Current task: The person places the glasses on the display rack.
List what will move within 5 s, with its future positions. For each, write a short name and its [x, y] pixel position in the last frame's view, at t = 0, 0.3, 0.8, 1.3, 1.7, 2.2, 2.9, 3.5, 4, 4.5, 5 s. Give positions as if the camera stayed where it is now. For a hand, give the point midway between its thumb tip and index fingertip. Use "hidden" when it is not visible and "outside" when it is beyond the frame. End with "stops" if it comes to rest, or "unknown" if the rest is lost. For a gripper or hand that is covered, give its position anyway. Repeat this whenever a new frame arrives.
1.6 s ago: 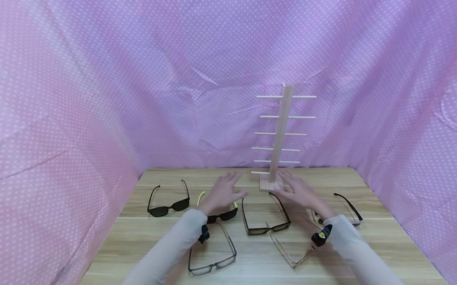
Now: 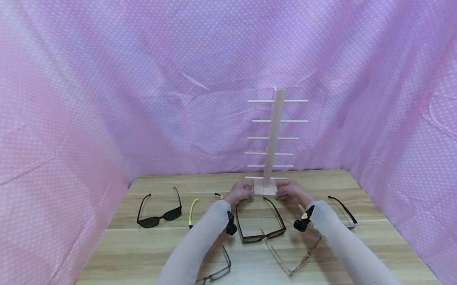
wooden glasses display rack: [273, 139] [273, 139] [262, 138] [251, 139] [240, 138] [224, 139] [220, 139] stops
left hand: [252, 193] [254, 193] [245, 193] [236, 195] [225, 195] [213, 195] [210, 195] [208, 193] [200, 198] [197, 232] [193, 271]
right hand: [276, 191] [276, 192] [267, 191] [257, 192] [246, 191] [235, 192] [231, 192] [233, 190] [230, 193] [219, 219] [220, 250]

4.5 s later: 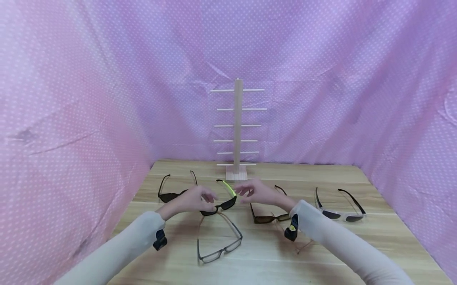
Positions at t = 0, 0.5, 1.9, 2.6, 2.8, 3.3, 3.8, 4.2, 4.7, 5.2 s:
gray-framed clear eyeglasses: [222, 249] [222, 249] [231, 249] [235, 234] [237, 228] [241, 211] [243, 195] [244, 184] [244, 176] [240, 173]
left hand: [214, 206] [209, 238] [206, 253] [209, 236] [211, 228] [217, 212] [220, 196] [224, 185] [226, 176] [222, 172]
right hand: [234, 197] [233, 224] [249, 241] [256, 230] [258, 226] [260, 212] [260, 197] [261, 184] [260, 174] [256, 171]

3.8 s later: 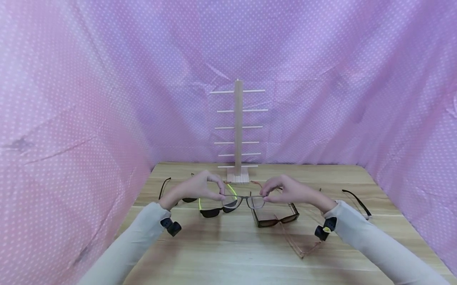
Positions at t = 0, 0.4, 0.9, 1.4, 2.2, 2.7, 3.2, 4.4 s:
gray-framed clear eyeglasses: [244, 199] [246, 187] [246, 178] [241, 175] [239, 172] stops
left hand: [222, 201] [225, 189] [226, 180] [223, 175] [221, 171] stops
right hand: [262, 201] [263, 188] [262, 177] [257, 174] [254, 170] stops

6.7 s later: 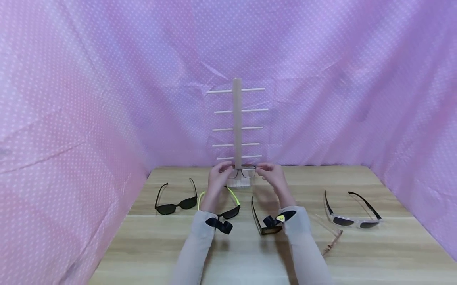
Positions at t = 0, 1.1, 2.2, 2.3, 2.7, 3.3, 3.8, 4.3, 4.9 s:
tortoiseshell sunglasses: [278, 230] [278, 230] [282, 227] [282, 227] [283, 227] [282, 224] [281, 218] [278, 197] [272, 188]
left hand: [230, 167] [254, 204] [258, 229] [259, 230] [261, 234] [261, 233] [261, 224] [255, 202] [249, 189]
right hand: [256, 168] [282, 195] [298, 217] [298, 218] [299, 221] [299, 222] [298, 217] [297, 197] [293, 185]

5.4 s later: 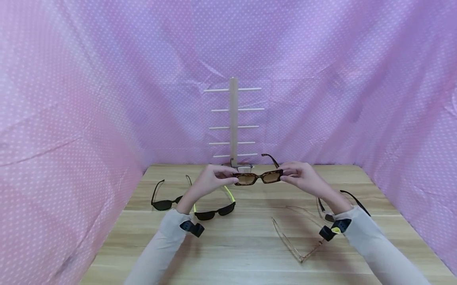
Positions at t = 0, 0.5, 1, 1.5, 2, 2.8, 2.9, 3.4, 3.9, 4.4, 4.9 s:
tortoiseshell sunglasses: [258, 177] [249, 172] [242, 168] [237, 164] [236, 161] [234, 157] stops
left hand: [236, 178] [227, 173] [220, 168] [215, 164] [215, 160] [214, 157] stops
right hand: [279, 175] [268, 171] [262, 167] [256, 162] [254, 159] [251, 156] stops

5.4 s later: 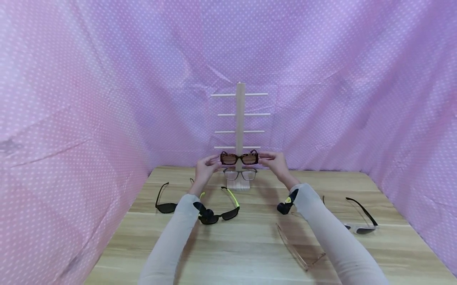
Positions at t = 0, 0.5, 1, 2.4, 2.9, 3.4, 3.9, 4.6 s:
translucent peach-framed glasses: [321, 256] [321, 256] [321, 256] [321, 256] [327, 256] [327, 254] [312, 245] [288, 230]
left hand: [218, 160] [219, 163] [239, 173] [307, 265] [309, 268] [311, 269] [295, 254] [273, 232]
right hand: [257, 157] [265, 161] [279, 176] [317, 232] [322, 236] [328, 241] [322, 240] [309, 227]

